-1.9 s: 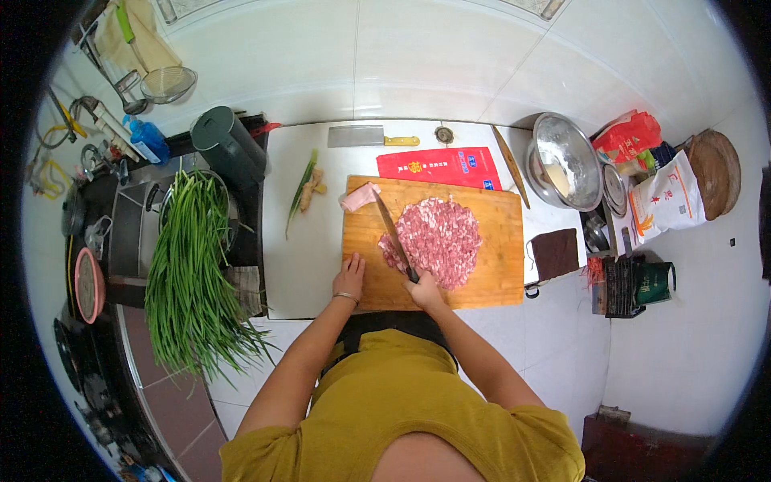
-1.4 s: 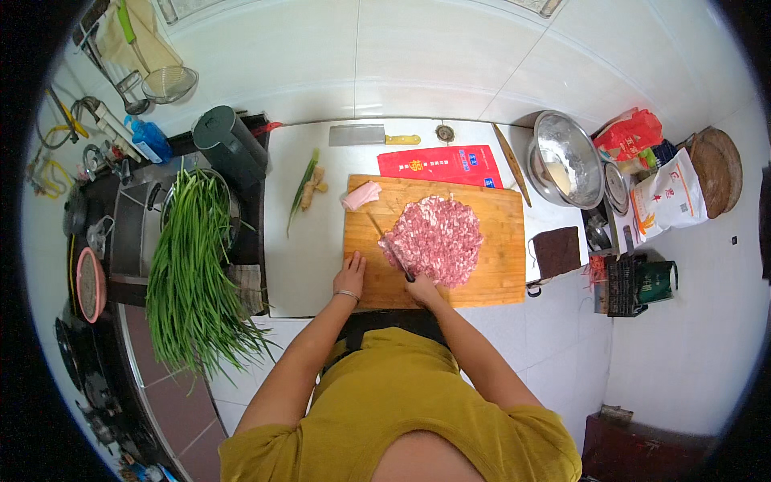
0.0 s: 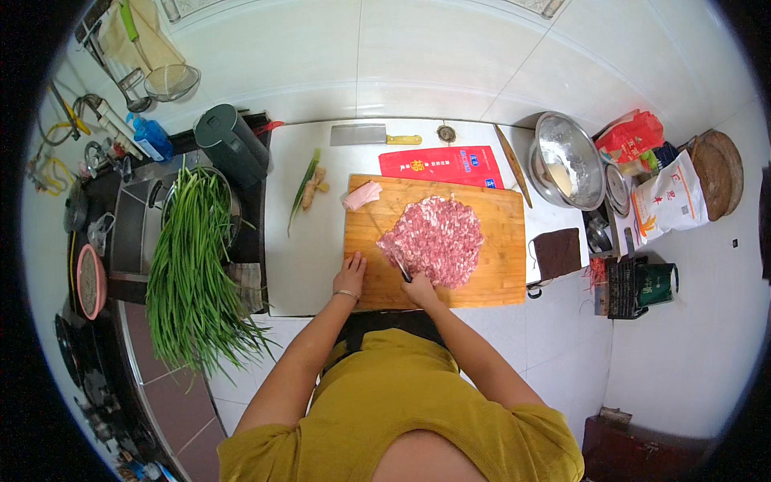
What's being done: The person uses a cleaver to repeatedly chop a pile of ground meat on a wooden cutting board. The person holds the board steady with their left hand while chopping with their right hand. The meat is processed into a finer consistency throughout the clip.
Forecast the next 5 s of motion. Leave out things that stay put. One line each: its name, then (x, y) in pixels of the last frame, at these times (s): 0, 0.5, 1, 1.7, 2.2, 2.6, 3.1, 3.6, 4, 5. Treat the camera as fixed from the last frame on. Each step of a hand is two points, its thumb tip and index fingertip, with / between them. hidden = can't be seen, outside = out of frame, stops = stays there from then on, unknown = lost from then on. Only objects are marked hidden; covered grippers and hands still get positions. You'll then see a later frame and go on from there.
black-handled cleaver: (388, 246) (406, 242) (439, 226) (460, 237) (486, 225) (461, 236) (462, 248) (466, 237) (460, 229) (460, 246)
left hand: (354, 279)/(364, 259) (356, 275)/(363, 260) (355, 283)/(363, 259) (351, 286)/(358, 258) (360, 294)/(357, 256) (354, 270)/(355, 252) stops
right hand: (403, 282)/(409, 278) (419, 276)/(426, 281) (445, 271)/(450, 279) (462, 271)/(464, 277) (476, 267)/(477, 272) (468, 280)/(472, 281) (472, 279)/(475, 280) (476, 280)/(478, 280) (471, 273)/(473, 269) (472, 280)/(475, 279)

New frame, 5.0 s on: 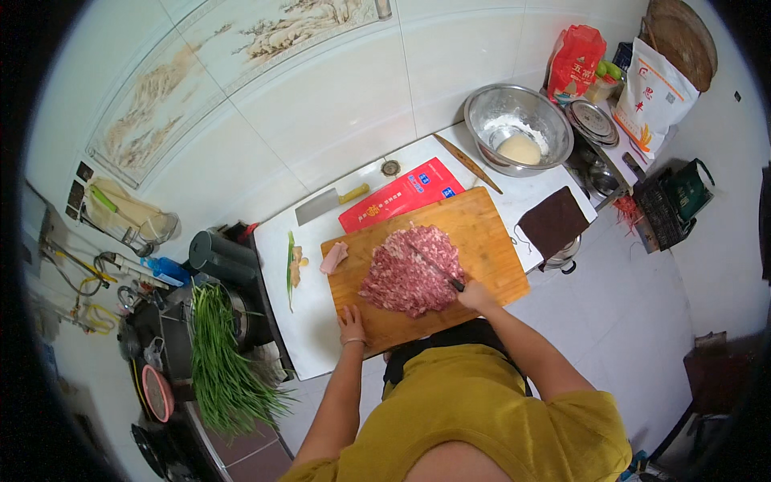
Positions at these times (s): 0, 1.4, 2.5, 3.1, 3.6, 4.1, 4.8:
black-handled cleaver: (435, 266) (432, 256) (410, 257) (403, 265) (413, 252) (431, 264) (459, 250)
right hand: (458, 293)/(465, 291) (443, 284)/(450, 281) (421, 297)/(430, 294) (423, 301)/(432, 301) (425, 295)/(431, 294) (445, 298)/(453, 300) (460, 289)/(467, 293)

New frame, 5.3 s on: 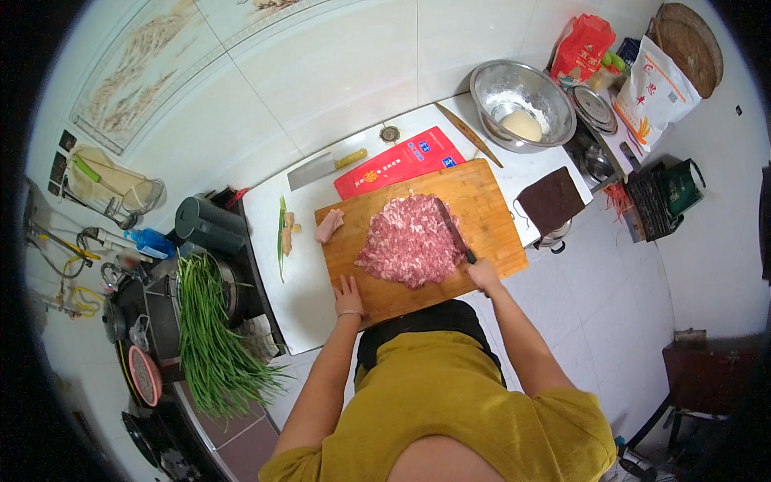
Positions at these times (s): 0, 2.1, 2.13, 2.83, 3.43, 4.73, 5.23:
black-handled cleaver: (452, 229) (479, 206) (464, 220) (458, 216) (443, 208) (430, 221) (423, 232)
right hand: (466, 263)/(475, 272) (474, 251)/(478, 261) (470, 256)/(475, 265) (459, 257)/(465, 263) (454, 252)/(459, 260) (435, 263)/(442, 264) (439, 261)/(446, 265)

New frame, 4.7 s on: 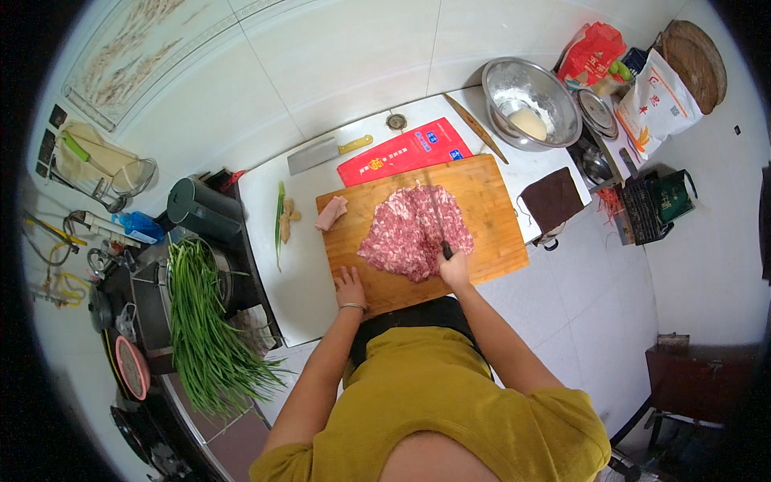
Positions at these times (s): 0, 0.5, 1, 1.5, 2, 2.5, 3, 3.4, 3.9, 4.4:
black-handled cleaver: (436, 213) (428, 224) (428, 209) (459, 194) (438, 196) (423, 205) (428, 245) (470, 206) (460, 218) (451, 229)
right hand: (440, 256)/(446, 258) (443, 255)/(450, 258) (443, 254)/(448, 254) (469, 232)/(475, 235) (473, 218)/(479, 218) (464, 215)/(467, 212) (470, 262)/(475, 260) (479, 255)/(487, 260) (459, 262)/(464, 269) (459, 266)/(465, 274)

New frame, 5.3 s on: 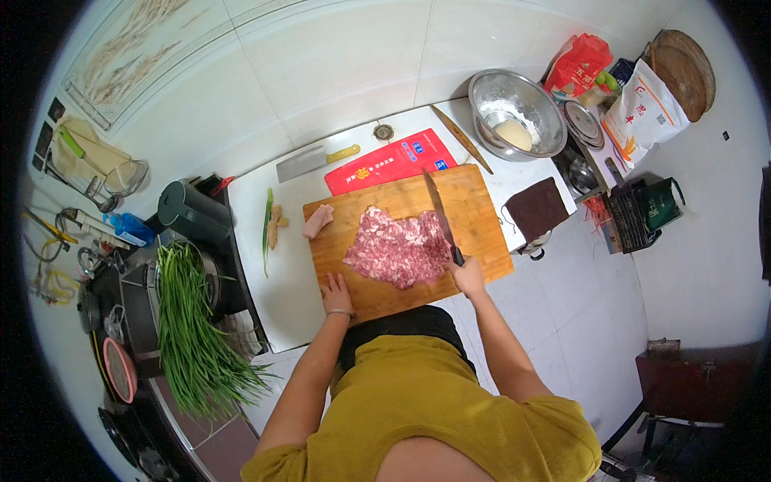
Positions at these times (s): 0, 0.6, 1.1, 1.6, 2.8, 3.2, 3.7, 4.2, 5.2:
black-handled cleaver: (441, 216) (438, 233) (446, 209) (447, 215) (425, 241) (431, 232) (422, 235) (437, 217) (425, 239)
right hand: (447, 264)/(454, 271) (446, 271)/(451, 279) (451, 259)/(455, 270) (441, 262)/(444, 271) (429, 276)/(437, 282) (434, 268)/(438, 272) (434, 274)/(442, 283) (439, 268)/(444, 277) (439, 275)/(445, 281)

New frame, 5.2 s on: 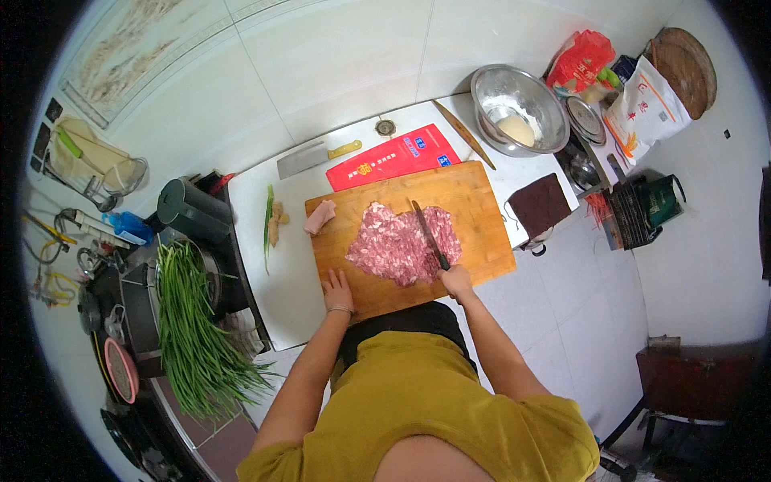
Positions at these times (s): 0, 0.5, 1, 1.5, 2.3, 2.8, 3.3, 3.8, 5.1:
black-handled cleaver: (429, 235) (434, 211) (440, 224) (425, 240) (428, 233) (435, 213) (439, 225) (427, 235) (446, 213)

